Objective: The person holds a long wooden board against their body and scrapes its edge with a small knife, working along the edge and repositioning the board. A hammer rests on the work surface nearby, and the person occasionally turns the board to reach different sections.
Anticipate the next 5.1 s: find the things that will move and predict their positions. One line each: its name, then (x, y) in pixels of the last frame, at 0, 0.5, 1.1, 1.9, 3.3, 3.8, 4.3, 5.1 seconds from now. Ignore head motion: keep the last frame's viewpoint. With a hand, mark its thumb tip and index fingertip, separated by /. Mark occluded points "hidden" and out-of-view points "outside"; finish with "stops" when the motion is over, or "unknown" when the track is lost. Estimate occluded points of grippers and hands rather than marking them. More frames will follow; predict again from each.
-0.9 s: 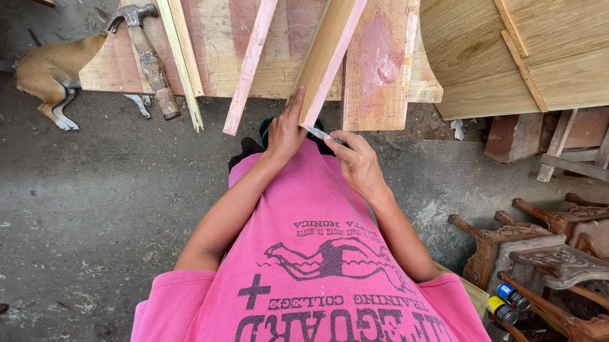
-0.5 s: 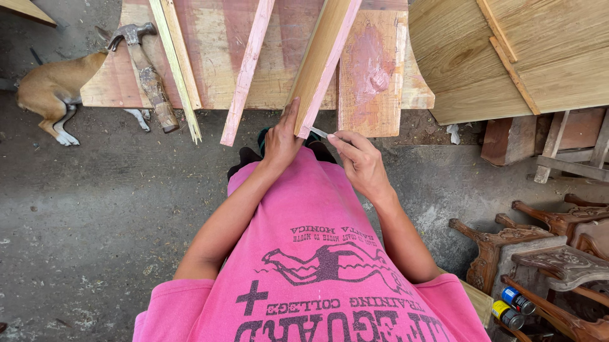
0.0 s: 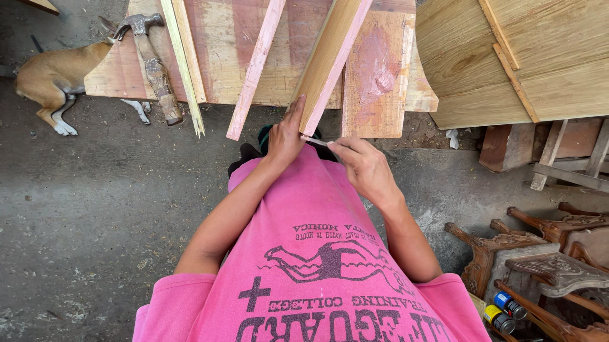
wooden board with pink edge: (333, 55) (334, 55) (333, 57) (336, 43) (333, 35) (341, 45) (352, 45) (344, 43)
small knife with dark handle: (325, 143) (359, 74) (353, 81) (353, 63) (374, 13) outside outside (371, 62)
left hand: (306, 130)/(299, 93) (306, 129)/(300, 92) (307, 131)/(299, 94) (303, 130)/(298, 94) (291, 136)/(288, 102) (302, 137)/(303, 103) (312, 140)/(314, 104) (311, 135)/(308, 99)
right hand: (343, 157)/(331, 144) (371, 90)/(361, 77) (368, 95)/(358, 80) (354, 86)/(356, 68) (381, 37)/(377, 19) outside outside (389, 64)/(382, 55)

